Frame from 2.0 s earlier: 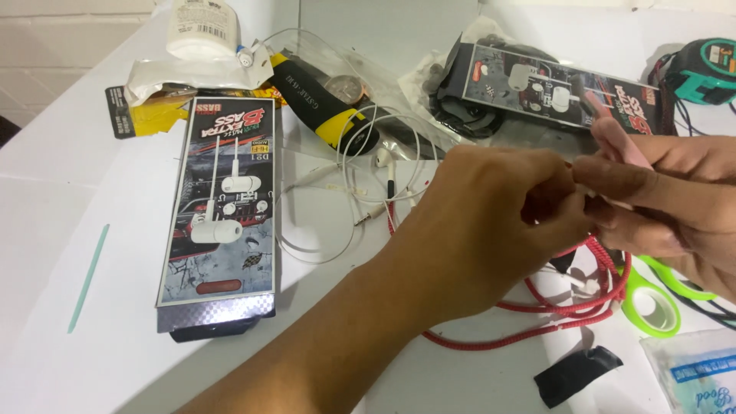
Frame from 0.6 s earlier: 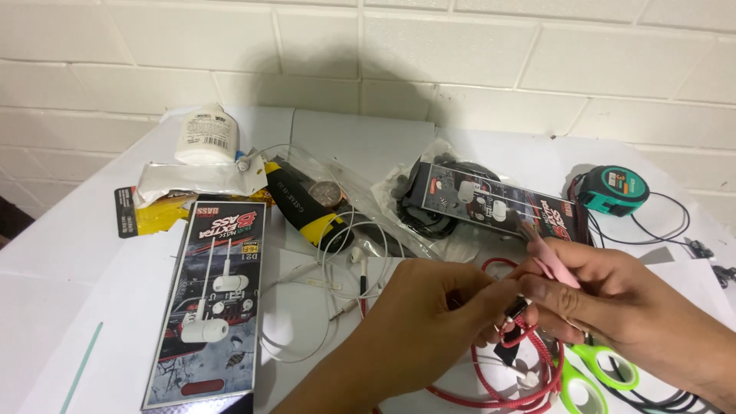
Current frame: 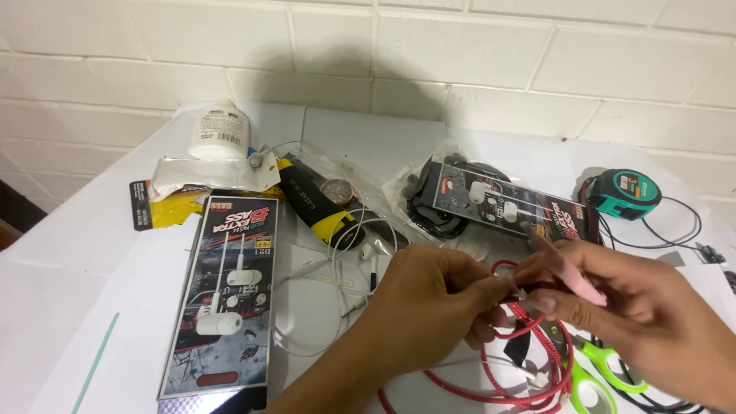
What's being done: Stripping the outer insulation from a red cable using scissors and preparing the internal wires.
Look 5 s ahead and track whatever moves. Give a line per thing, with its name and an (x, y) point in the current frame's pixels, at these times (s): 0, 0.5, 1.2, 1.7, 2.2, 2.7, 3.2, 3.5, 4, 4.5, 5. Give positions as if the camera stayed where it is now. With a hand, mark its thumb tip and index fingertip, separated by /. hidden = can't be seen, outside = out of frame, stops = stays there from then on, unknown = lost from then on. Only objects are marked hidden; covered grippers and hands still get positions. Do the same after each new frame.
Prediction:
pink utility knife: (566, 270) (532, 255) (552, 299) (556, 276) (555, 305) (522, 349) (540, 329) (542, 327) (544, 308) (561, 290) (569, 293)
white earphone with taped earbud: (517, 296) (520, 274) (515, 281) (512, 286) (515, 294) (503, 293) (516, 289) (517, 290) (517, 283) (529, 273) (536, 271)
red braided cable: (523, 362) (528, 358) (515, 353) (518, 347) (519, 348) (510, 347) (515, 347) (516, 343) (516, 340) (519, 327) (521, 321)
small black tape piece: (511, 297) hidden hidden hidden (505, 285) (493, 279) (488, 260) (485, 255) hidden hidden hidden
left hand: (512, 282)/(512, 300) (528, 277)/(497, 306) (502, 266)/(513, 302) (510, 273)/(512, 282) (504, 269)/(502, 286) (488, 264)/(493, 287) (487, 245)/(492, 241) (487, 240)/(480, 252) (481, 288)/(489, 290) (464, 293)/(448, 299) (480, 296)/(474, 308)
right hand: (538, 305)/(518, 288) (535, 268)/(549, 316) (543, 307)/(517, 288) (541, 298)/(521, 270) (559, 305)/(527, 293) (557, 344)/(505, 332) (563, 308)/(532, 299) (573, 297)/(532, 301) (569, 297)/(537, 284) (574, 274)/(548, 279) (573, 283)/(555, 280)

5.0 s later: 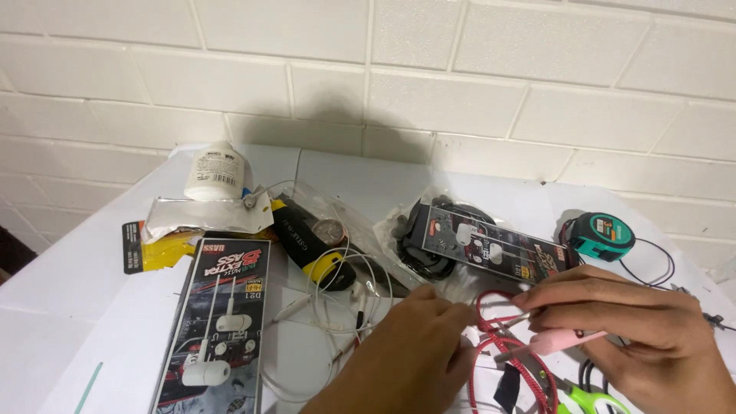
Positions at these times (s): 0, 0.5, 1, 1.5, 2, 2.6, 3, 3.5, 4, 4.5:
pink utility knife: (552, 342) (554, 363) (561, 364) (564, 316) (547, 312) (555, 302) (564, 299) (561, 288) (560, 284) (538, 312)
white earphone with taped earbud: (520, 319) (521, 330) (521, 331) (518, 338) (513, 340) (508, 327) (513, 326) (519, 328) (512, 326) (509, 334)
red braided cable: (508, 370) (510, 373) (515, 382) (516, 379) (518, 388) (507, 407) (517, 394) (517, 382) (515, 386) (521, 395)
left hand: (467, 343)/(462, 354) (452, 325)/(498, 299) (510, 343)/(511, 334) (502, 348)/(508, 355) (503, 350)/(520, 325) (500, 335)/(495, 373) (503, 350)/(523, 343) (515, 360)/(513, 357) (492, 345)/(504, 348) (484, 343)/(493, 307)
right hand: (556, 332)/(538, 328) (574, 327)/(543, 335) (573, 342)/(547, 348) (558, 351)/(529, 307) (544, 344)/(524, 343) (533, 328)/(504, 299) (543, 323)/(507, 298) (549, 321)/(512, 297) (551, 318)/(513, 304) (521, 337)/(509, 350)

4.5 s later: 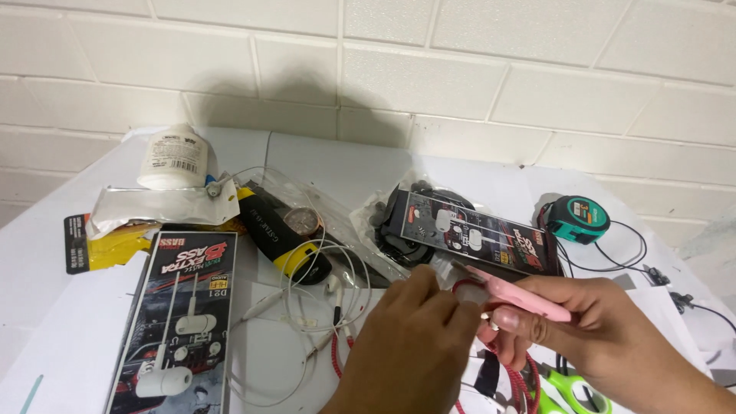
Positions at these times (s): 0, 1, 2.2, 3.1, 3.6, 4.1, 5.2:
pink utility knife: (517, 296) (534, 310) (516, 297) (508, 302) (519, 280) (524, 260) (489, 304)
white earphone with taped earbud: (489, 319) (494, 316) (473, 290) (464, 278) (467, 257) (449, 264) (459, 281)
red braided cable: (500, 380) (495, 366) (490, 358) (489, 379) (480, 386) (476, 410) (488, 407)
left hand: (464, 328)/(472, 291) (487, 302)/(491, 323) (487, 314)/(496, 295) (476, 299)/(485, 288) (465, 284)/(478, 289) (473, 300)/(476, 293) (463, 296)/(475, 309)
right hand: (500, 321)/(488, 334) (516, 335)/(500, 337) (510, 309)/(484, 315) (509, 331)/(476, 278) (511, 296)/(489, 256) (560, 277)/(528, 257) (508, 327)/(466, 297)

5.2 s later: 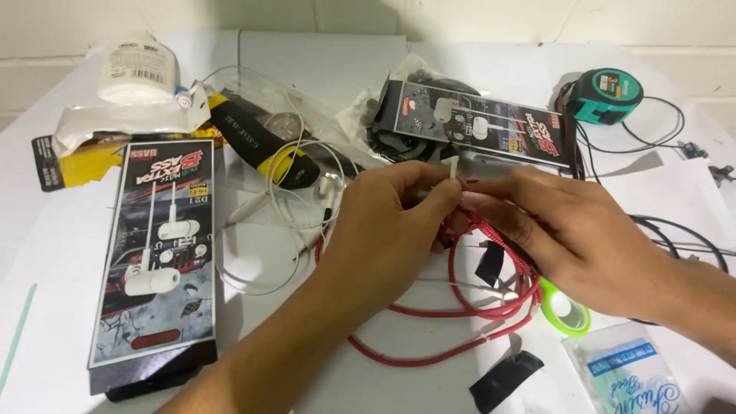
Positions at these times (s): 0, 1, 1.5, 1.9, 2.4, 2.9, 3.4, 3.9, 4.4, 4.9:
pink utility knife: (489, 191) (477, 183) (507, 220) (450, 203) (443, 205) (535, 235) (511, 155) (487, 183) (492, 180) (498, 178)
white earphone with taped earbud: (453, 167) (438, 143) (451, 169) (405, 150) (392, 152) (476, 174) (475, 151) (464, 170) (470, 164) (483, 175)
red braided cable: (483, 287) (470, 298) (470, 298) (470, 298) (470, 298) (470, 298) (490, 298) (488, 295) (491, 299) (495, 300)
left hand: (458, 182)/(472, 196) (430, 143)/(449, 168) (451, 164)/(454, 190) (404, 148)/(402, 174) (387, 157)/(386, 178) (481, 180)/(485, 193) (462, 164)/(485, 168) (472, 177)/(490, 192) (473, 184)/(491, 193) (490, 204)/(496, 214)
right hand: (508, 211)/(464, 188) (494, 203)/(464, 188) (553, 257)/(583, 217) unknown

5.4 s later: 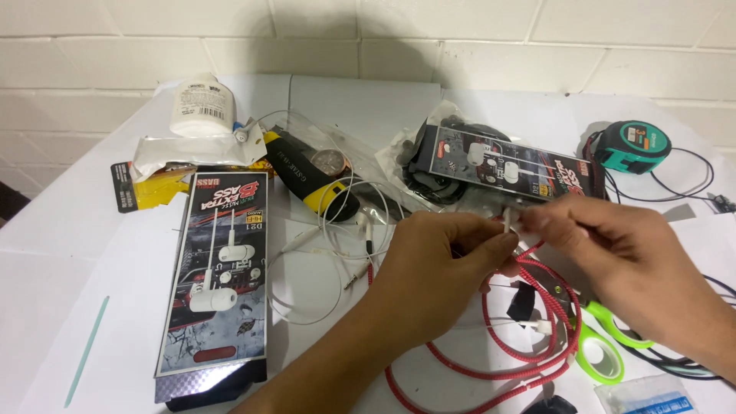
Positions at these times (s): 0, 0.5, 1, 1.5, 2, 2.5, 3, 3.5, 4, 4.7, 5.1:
pink utility knife: (527, 214) (506, 217) (508, 227) (516, 227) (515, 231) (518, 228) (538, 232) (541, 239) (539, 244) (520, 220) (517, 218)
white earphone with taped earbud: (509, 217) (503, 234) (507, 211) (498, 207) (501, 211) (499, 205) (499, 201) (504, 210) (503, 231) (494, 218) (497, 221)
left hand: (513, 240)/(523, 246) (508, 223)/(515, 237) (496, 229)/(511, 250) (494, 226)/(512, 242) (495, 230)/(504, 262) (502, 230)/(514, 238) (499, 228)/(515, 244) (519, 227)/(523, 237) (512, 251)/(515, 280) (499, 226)/(520, 216) (510, 232)/(510, 210)
right hand: (539, 221)/(530, 247) (533, 246)/(500, 206) (535, 247)/(504, 218) (527, 245)/(498, 221) (527, 246)/(494, 220) (532, 244)/(503, 210) (534, 247)/(506, 209) (534, 251)/(513, 225) (534, 257)/(503, 222) (542, 244)/(509, 202) (547, 245)/(515, 200)

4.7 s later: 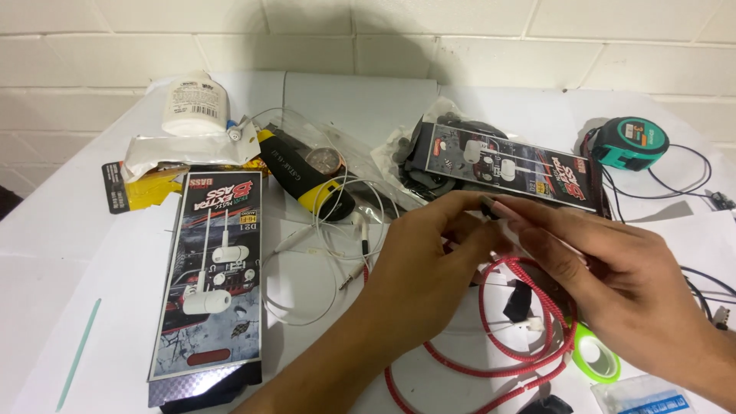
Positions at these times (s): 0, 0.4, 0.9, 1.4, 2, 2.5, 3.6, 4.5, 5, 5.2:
pink utility knife: (515, 219) (513, 216) (508, 222) (514, 216) (514, 218) (510, 210) (517, 219) (513, 219) (504, 228) (501, 230)
white earphone with taped earbud: (489, 216) (492, 219) (492, 230) (498, 221) (511, 239) (516, 239) (516, 237) (510, 237) (503, 242) (497, 241)
left hand: (494, 225)/(515, 215) (505, 231)/(506, 209) (515, 245)/(512, 234) (505, 229)/(523, 227) (505, 228)/(504, 211) (508, 219)/(512, 214) (510, 242)/(513, 220) (490, 243)/(509, 225) (494, 239)/(510, 224) (492, 233)/(500, 217)
right hand: (537, 243)/(504, 200) (542, 244)/(511, 198) (540, 247)/(505, 207) (542, 237)/(504, 202) (549, 240)/(511, 206) (551, 241)/(515, 206) (545, 239)/(500, 214) (546, 239)/(501, 213) (539, 251)/(493, 222) (535, 253)/(490, 225)

